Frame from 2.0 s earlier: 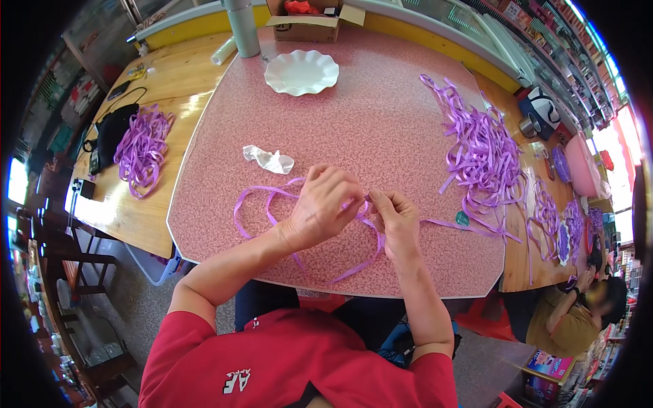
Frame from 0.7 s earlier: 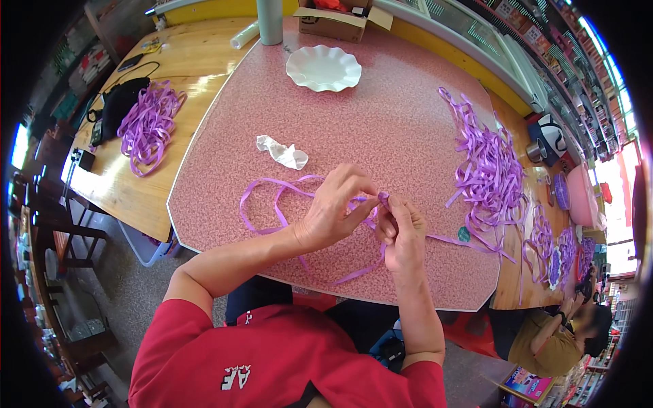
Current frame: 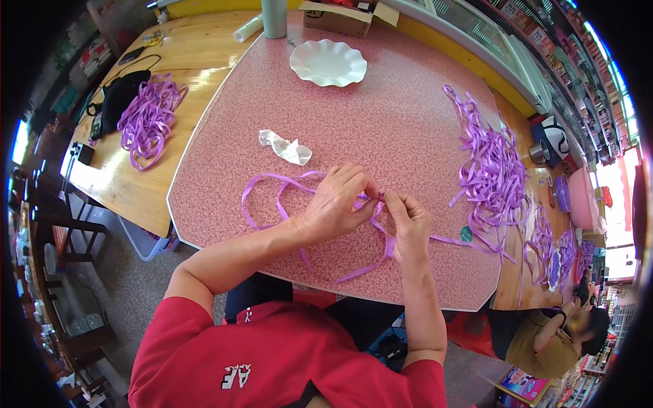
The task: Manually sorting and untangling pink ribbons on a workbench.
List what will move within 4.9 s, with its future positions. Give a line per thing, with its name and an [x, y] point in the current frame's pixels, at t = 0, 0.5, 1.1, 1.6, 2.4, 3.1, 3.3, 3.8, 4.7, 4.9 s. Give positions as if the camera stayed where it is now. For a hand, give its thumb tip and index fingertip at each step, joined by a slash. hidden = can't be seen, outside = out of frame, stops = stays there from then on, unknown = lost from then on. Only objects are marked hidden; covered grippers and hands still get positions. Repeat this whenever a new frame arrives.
long purple satin ribbon: [374, 218] [372, 218] [365, 215] [363, 211] [357, 217] [365, 216] [365, 217] [357, 217] [366, 218] [366, 217]
left hand: [372, 202]/[371, 193] [378, 203]/[373, 196] [366, 193]/[367, 186] [372, 183]/[376, 183] [351, 155]/[364, 158] [376, 199]/[370, 199] [385, 185]/[376, 186] [325, 84]/[318, 70] [399, 171]/[381, 199] [392, 179]/[384, 187]
right hand: [390, 195]/[384, 197] [393, 194]/[387, 193] [385, 198]/[379, 201] [386, 196]/[384, 198] [397, 202]/[399, 202] [399, 199]/[404, 180] [381, 194]/[382, 177] [392, 171]/[390, 171] [398, 189]/[402, 184] [394, 192]/[398, 187]

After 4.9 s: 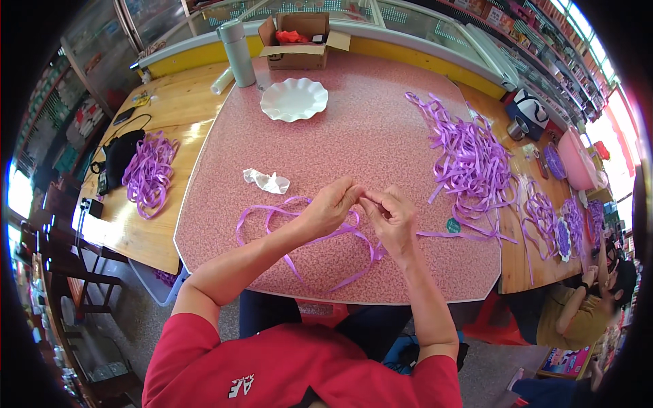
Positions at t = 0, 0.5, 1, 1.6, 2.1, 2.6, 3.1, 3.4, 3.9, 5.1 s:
left hand: [361, 189]/[358, 199] [356, 203]/[355, 205] [356, 199]/[356, 208] [353, 210]/[351, 207] [353, 223]/[350, 215] [341, 200]/[349, 205] [348, 208]/[349, 206] [347, 207]/[349, 205] [347, 211]/[346, 197] [351, 221]/[347, 213]
right hand: [366, 201]/[367, 195] [367, 209]/[366, 204] [371, 208]/[367, 201] [366, 205]/[363, 209] [361, 203]/[360, 212] [355, 216]/[358, 210] [358, 209]/[362, 208] [360, 201]/[357, 205] [362, 201]/[354, 206] [360, 216]/[357, 211]

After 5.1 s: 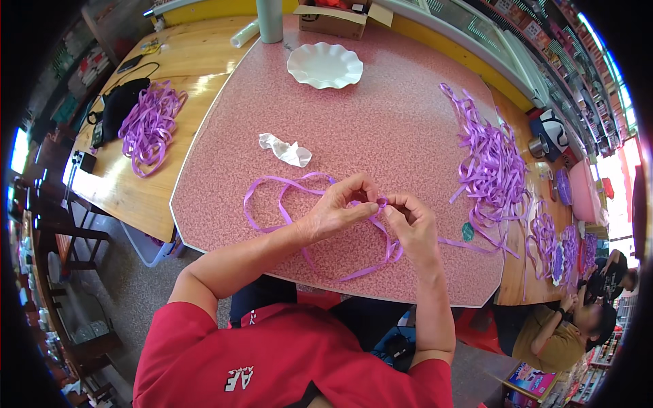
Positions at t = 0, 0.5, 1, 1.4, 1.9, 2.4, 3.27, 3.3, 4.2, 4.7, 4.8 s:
long purple satin ribbon: [374, 221] [379, 226] [384, 233] [390, 245] [368, 219] [332, 238] [389, 255] [390, 257] [345, 213] [369, 214] [379, 219]
left hand: [376, 210]/[373, 200] [377, 219]/[376, 211] [377, 229]/[379, 218] [384, 236]/[399, 215] [344, 223]/[352, 201] [315, 239]/[305, 235] [389, 254]/[411, 246] [388, 255]/[408, 247] [175, 143]/[175, 153] [269, 173]/[268, 148] [330, 228]/[341, 216]
right hand: [386, 206]/[382, 200] [389, 220]/[386, 216] [392, 221]/[389, 216] [390, 226]/[387, 225] [382, 231]/[382, 229] [348, 249]/[350, 246] [402, 258]/[399, 254] [400, 259]/[397, 255] [448, 255]/[448, 255] [444, 247]/[443, 239] [429, 247]/[429, 236]

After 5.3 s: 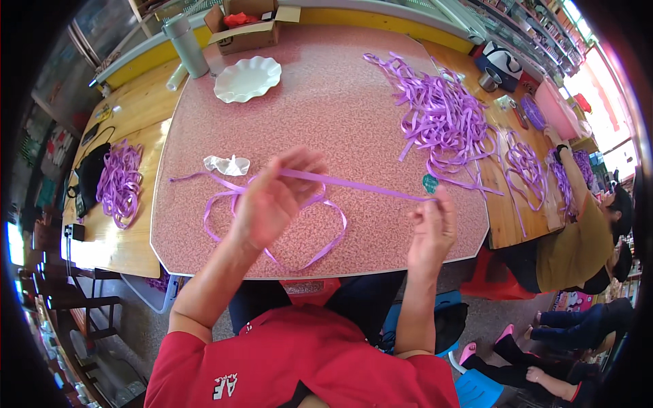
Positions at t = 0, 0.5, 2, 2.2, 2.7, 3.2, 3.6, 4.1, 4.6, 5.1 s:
long purple satin ribbon: [316, 180] [307, 197] [327, 204] [326, 205] [328, 205] [333, 209] [330, 204] [334, 201] [333, 203] [327, 206]
left hand: [271, 158]/[304, 147] [209, 150]/[228, 136] [329, 186]/[336, 181] [329, 189]/[335, 183] [331, 193]/[332, 191] [333, 201]/[331, 202] [332, 192]/[330, 191] [335, 195]/[331, 181] [335, 206]/[329, 193] [328, 215]/[327, 207]
right hand: [426, 206]/[433, 193] [488, 211]/[493, 207] [349, 191]/[347, 177] [351, 190]/[347, 180] [345, 195]/[345, 187] [346, 205]/[342, 198] [340, 192]/[339, 184] [343, 187]/[342, 179] [340, 194]/[336, 188] [331, 209]/[333, 204]

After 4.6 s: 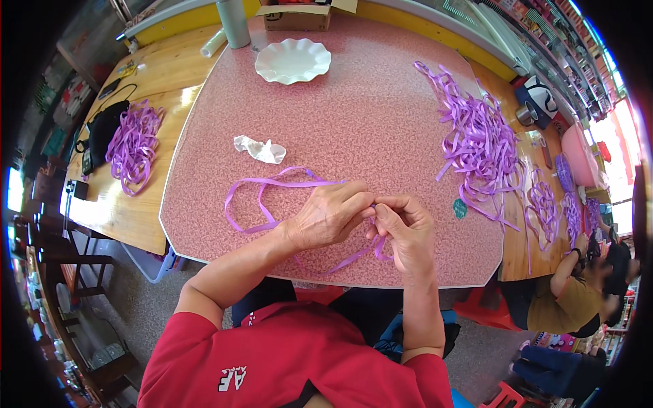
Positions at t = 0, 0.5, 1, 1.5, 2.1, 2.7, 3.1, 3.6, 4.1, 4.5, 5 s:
long purple satin ribbon: [371, 214] [368, 218] [367, 208] [368, 213] [372, 215] [366, 208] [364, 215] [360, 228] [367, 206] [372, 209] [372, 220]
left hand: [373, 217]/[369, 203] [368, 227]/[366, 218] [361, 192]/[357, 217] [362, 196]/[360, 224] [371, 204]/[360, 221] [364, 194]/[368, 205] [367, 218]/[358, 210] [363, 240]/[359, 226] [362, 197]/[360, 216] [363, 202]/[373, 213] [370, 228]/[369, 215]
right hand: [381, 207]/[378, 199] [374, 222]/[376, 217] [365, 212]/[375, 203] [368, 216]/[376, 208] [376, 220]/[380, 210] [370, 206]/[369, 195] [370, 222]/[369, 212] [365, 236]/[365, 225] [368, 212]/[372, 202] [374, 214]/[380, 205] [376, 228]/[379, 217]

